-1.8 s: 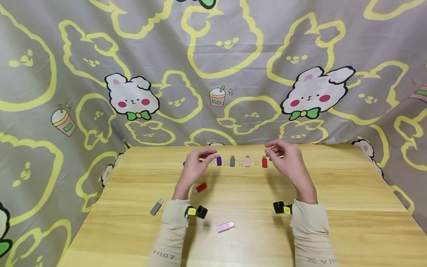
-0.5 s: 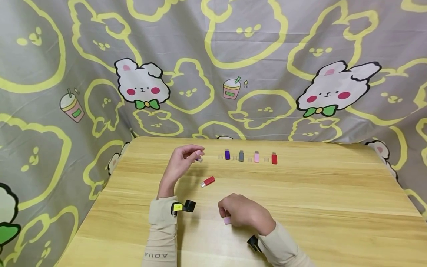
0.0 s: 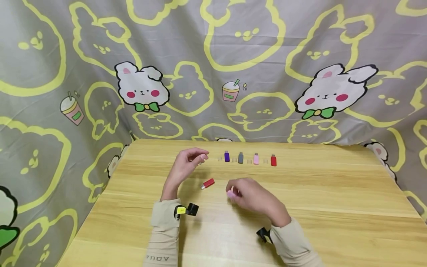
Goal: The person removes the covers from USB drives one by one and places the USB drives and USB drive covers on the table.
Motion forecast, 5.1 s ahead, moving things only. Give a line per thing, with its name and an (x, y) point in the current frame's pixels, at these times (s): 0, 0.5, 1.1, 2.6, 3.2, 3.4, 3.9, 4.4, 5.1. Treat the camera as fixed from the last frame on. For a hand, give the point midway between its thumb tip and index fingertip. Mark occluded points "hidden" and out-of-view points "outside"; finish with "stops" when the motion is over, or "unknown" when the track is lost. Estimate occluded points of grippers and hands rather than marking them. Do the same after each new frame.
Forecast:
pink USB drive: (231, 194) (246, 162) (246, 164) (240, 172) (240, 173) (236, 175) (228, 173) stops
clear USB cover: hidden (243, 170) (237, 164) (234, 168) (213, 159) (210, 159) (210, 161) (212, 166) (222, 171)
left hand: (207, 155) (234, 166) (238, 165) (235, 168) (213, 159) (211, 159) (211, 161) (214, 167) (222, 172)
right hand: (228, 197) (245, 162) (245, 164) (239, 174) (241, 175) (238, 175) (229, 173) (232, 172) (237, 168)

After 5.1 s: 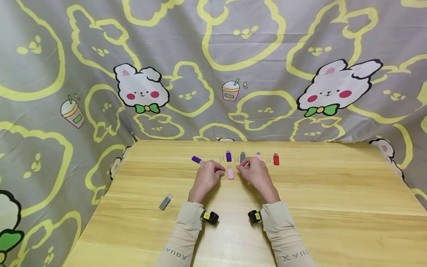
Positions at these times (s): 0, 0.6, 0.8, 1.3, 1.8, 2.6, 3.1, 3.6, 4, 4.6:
red USB drive: (210, 184) (210, 184) (210, 184) (206, 186) (210, 187) (228, 166) (227, 168) (228, 169) (242, 163) (248, 173)
clear USB cover: (204, 188) (204, 188) (204, 188) (201, 188) (204, 189) (221, 166) (221, 167) (222, 168) (200, 160) (220, 167)
left hand: (224, 172) (216, 164) (201, 156) (183, 150) (190, 152) (223, 164) (224, 167) (223, 167) (201, 159) (222, 166)
right hand: (239, 169) (232, 171) (218, 176) (204, 188) (209, 190) (227, 169) (227, 171) (229, 173) (243, 166) (248, 170)

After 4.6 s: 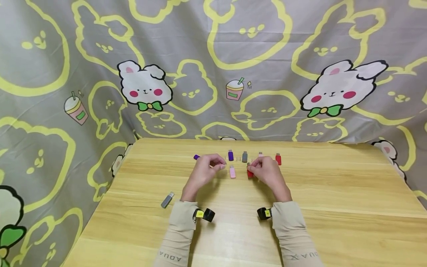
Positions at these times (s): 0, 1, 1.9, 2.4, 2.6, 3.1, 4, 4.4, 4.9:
gray USB drive: (167, 200) (167, 200) (167, 200) (167, 200) (167, 200) (164, 202) (197, 178) (226, 162) (226, 159)
clear USB cover: (223, 166) (243, 172) stops
clear USB cover: (171, 194) (171, 194) (171, 194) (171, 194) (171, 194) hidden hidden (223, 171) (221, 160)
left hand: (225, 166) (245, 172) (223, 148) (158, 137) (134, 142) (124, 150) (151, 143) (183, 146) (221, 156)
right hand: (251, 169) (256, 167) (249, 165) (202, 176) (185, 184) (164, 201) (194, 182) (222, 161) (230, 157)

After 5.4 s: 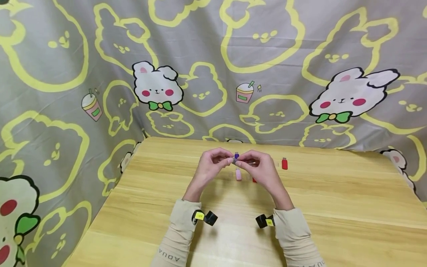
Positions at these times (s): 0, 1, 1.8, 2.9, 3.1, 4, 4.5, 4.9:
gray USB drive: (236, 162) (235, 163) (273, 170) (273, 177) stops
clear USB cover: (231, 160) (231, 161) (228, 159) (268, 175) stops
left hand: (234, 159) (230, 157) (229, 158) (268, 175) (270, 177) (228, 145) (191, 141) (188, 141)
right hand: (238, 162) (238, 166) (273, 166) (282, 170) (283, 169) (270, 163) (227, 154) (205, 156)

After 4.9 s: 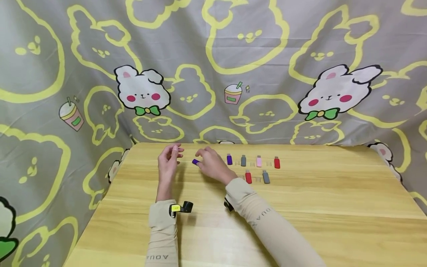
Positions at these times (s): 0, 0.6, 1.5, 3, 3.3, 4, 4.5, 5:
purple USB drive: (195, 162) (195, 163) (226, 162) (230, 166) (231, 167) (265, 164) (284, 179) (284, 180)
clear USB cover: hidden hidden (220, 168) (225, 166) (226, 166) (211, 158) (235, 168) (265, 174)
left hand: (177, 145) (181, 147) (209, 158) (228, 165) (229, 166) (213, 159) (237, 168) (268, 175)
right hand: (196, 160) (196, 166) (222, 163) (231, 168) (232, 169) (266, 162) (285, 176) (288, 178)

